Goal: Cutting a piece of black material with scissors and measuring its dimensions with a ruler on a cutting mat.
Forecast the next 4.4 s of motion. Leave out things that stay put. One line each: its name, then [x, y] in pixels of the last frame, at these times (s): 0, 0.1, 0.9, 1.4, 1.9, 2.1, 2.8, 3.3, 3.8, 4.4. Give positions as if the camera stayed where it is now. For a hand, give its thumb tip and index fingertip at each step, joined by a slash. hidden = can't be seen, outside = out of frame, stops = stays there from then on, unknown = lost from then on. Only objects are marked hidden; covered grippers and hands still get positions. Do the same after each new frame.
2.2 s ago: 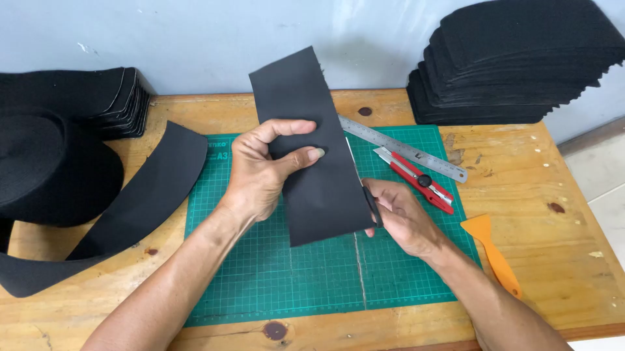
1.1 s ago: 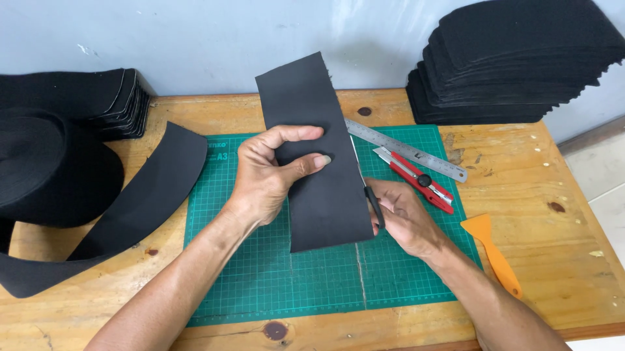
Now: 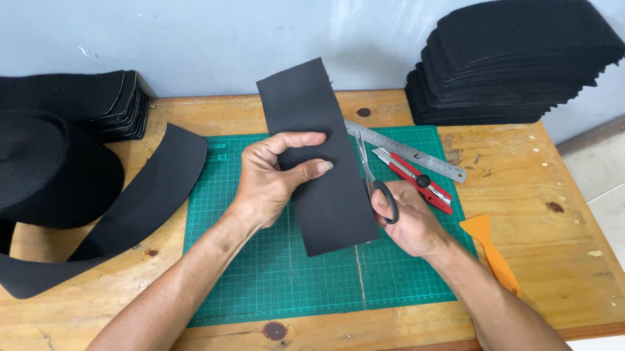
black fabric piece: [317, 158] [322, 162] [311, 173] [322, 181] [322, 183] [318, 182] [321, 189] [326, 195] [323, 183] [317, 191]
black-handled scissors: [372, 181] [373, 179] [359, 187] [362, 186] [362, 185] [363, 185] [362, 187] [363, 183] [368, 187] [367, 174]
left hand: [328, 165]/[320, 136] [332, 169]/[324, 139] [315, 151]/[304, 126] [326, 160]/[317, 134] [326, 161]/[318, 136] [325, 160]/[315, 132] [326, 167]/[320, 140] [331, 173]/[326, 145] [329, 166]/[321, 138] [316, 154]/[306, 134]
right hand: [369, 193]/[372, 213] [366, 197]/[371, 211] [354, 205]/[354, 218] [352, 199]/[363, 221] [354, 200]/[366, 221] [357, 202]/[366, 221] [352, 201]/[361, 221] [352, 199]/[363, 219] [360, 203]/[370, 219] [361, 188]/[363, 201]

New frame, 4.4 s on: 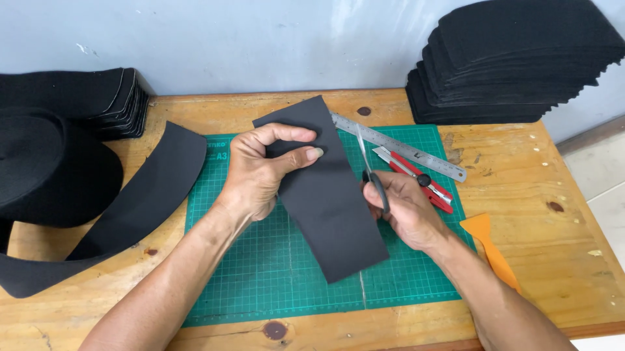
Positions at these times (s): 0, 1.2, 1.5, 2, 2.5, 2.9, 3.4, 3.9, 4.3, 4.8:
black fabric piece: [318, 189] [316, 194] [316, 193] [315, 192] [317, 194] [318, 194] [320, 198] [323, 204] stops
black-handled scissors: [369, 173] [361, 188] [361, 187] [362, 190] [362, 189] [363, 188] [363, 188] [365, 184] stops
left hand: [318, 153]/[308, 133] [323, 159]/[315, 137] [324, 159]/[316, 138] [324, 158]/[315, 137] [326, 161]/[318, 140] [326, 161]/[318, 139] [329, 166]/[323, 143] [334, 175]/[330, 146] [338, 179]/[333, 148] [338, 179]/[334, 146]
right hand: [362, 187]/[364, 200] [352, 207]/[361, 216] [351, 205]/[361, 218] [353, 204]/[364, 221] [352, 204]/[365, 222] [353, 202]/[365, 219] [351, 201]/[364, 222] [350, 199]/[365, 220] [355, 198]/[366, 218] [356, 197]/[364, 216]

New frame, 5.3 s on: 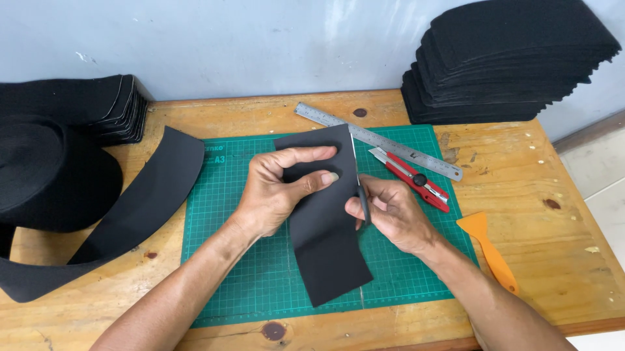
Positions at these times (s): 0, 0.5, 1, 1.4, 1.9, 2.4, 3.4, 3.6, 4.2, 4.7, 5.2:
black fabric piece: [322, 213] [327, 228] [303, 231] stops
black-handled scissors: [360, 185] [351, 190] [347, 197] [348, 203] stops
left hand: [333, 176]/[329, 149] [321, 162]/[301, 113] [314, 168]/[313, 152] [314, 167]/[312, 152] [318, 169]/[314, 153] [317, 169]/[315, 152] [319, 167]/[317, 150] [317, 168]/[315, 150] [319, 167]/[319, 152] stops
right hand: [341, 202]/[357, 218] [341, 209]/[361, 218] [341, 216]/[343, 233] [339, 222]/[347, 233] [336, 218]/[354, 230] [333, 221]/[349, 234] [334, 221]/[351, 236] [332, 218]/[352, 236] [334, 220]/[349, 234] [333, 218]/[348, 235] [339, 220]/[352, 238]

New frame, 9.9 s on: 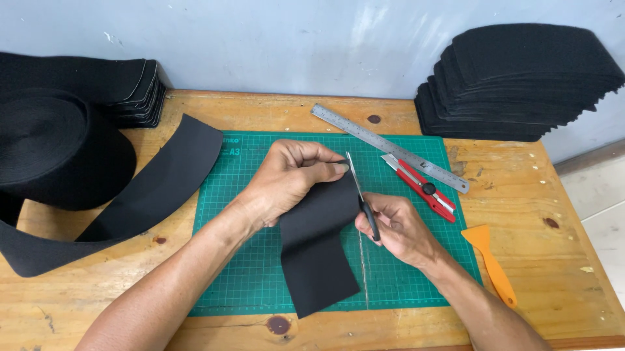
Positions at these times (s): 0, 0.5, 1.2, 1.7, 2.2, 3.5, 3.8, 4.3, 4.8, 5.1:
black fabric piece: [314, 235] [315, 234] [316, 232] [315, 232] [316, 235] [313, 231] [310, 229] [326, 191] [315, 250] [294, 230]
black-handled scissors: [362, 200] [362, 199] [360, 200] [362, 203] [365, 192] [489, 142] [470, 146] [357, 187] [365, 182] [399, 159]
left hand: [338, 169]/[345, 165] [337, 166]/[344, 162] [341, 163]/[345, 162] [341, 167]/[345, 164] [339, 165]/[344, 163] [327, 170]/[330, 155] [320, 165]/[320, 144] [288, 122]/[287, 114] [347, 225]/[359, 210] [322, 195]/[330, 192]
right hand: [350, 214]/[363, 234] [350, 211]/[362, 233] [351, 215]/[360, 233] [348, 218]/[360, 235] [355, 206]/[366, 229] [467, 145]/[459, 143] [448, 149]/[449, 146] [361, 215]/[369, 183] [370, 213]/[376, 182] [386, 185]/[399, 167]

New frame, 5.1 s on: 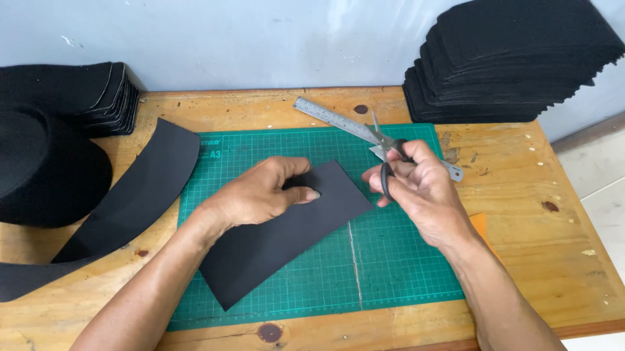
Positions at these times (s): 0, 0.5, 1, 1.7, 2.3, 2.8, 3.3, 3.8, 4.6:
black fabric piece: [278, 232] [276, 230] [272, 234] [247, 203] [247, 203] [246, 206] [248, 206] stops
black-handled scissors: [384, 150] [356, 175] [352, 176] [342, 206] stops
left hand: [306, 194]/[314, 190] [337, 214]/[321, 189] [336, 217]/[334, 192] [306, 173]/[296, 154] [306, 172]/[301, 153] [304, 172]/[301, 153] [304, 170]/[301, 152] [307, 171]/[304, 153] [312, 177]/[305, 159]
right hand: [371, 179]/[385, 159] [341, 200]/[359, 177] [337, 202]/[355, 181] [337, 222]/[345, 241] [333, 224]/[341, 242] [332, 226]/[339, 242] [328, 222]/[343, 242] [327, 221]/[343, 241] [331, 228]/[345, 242]

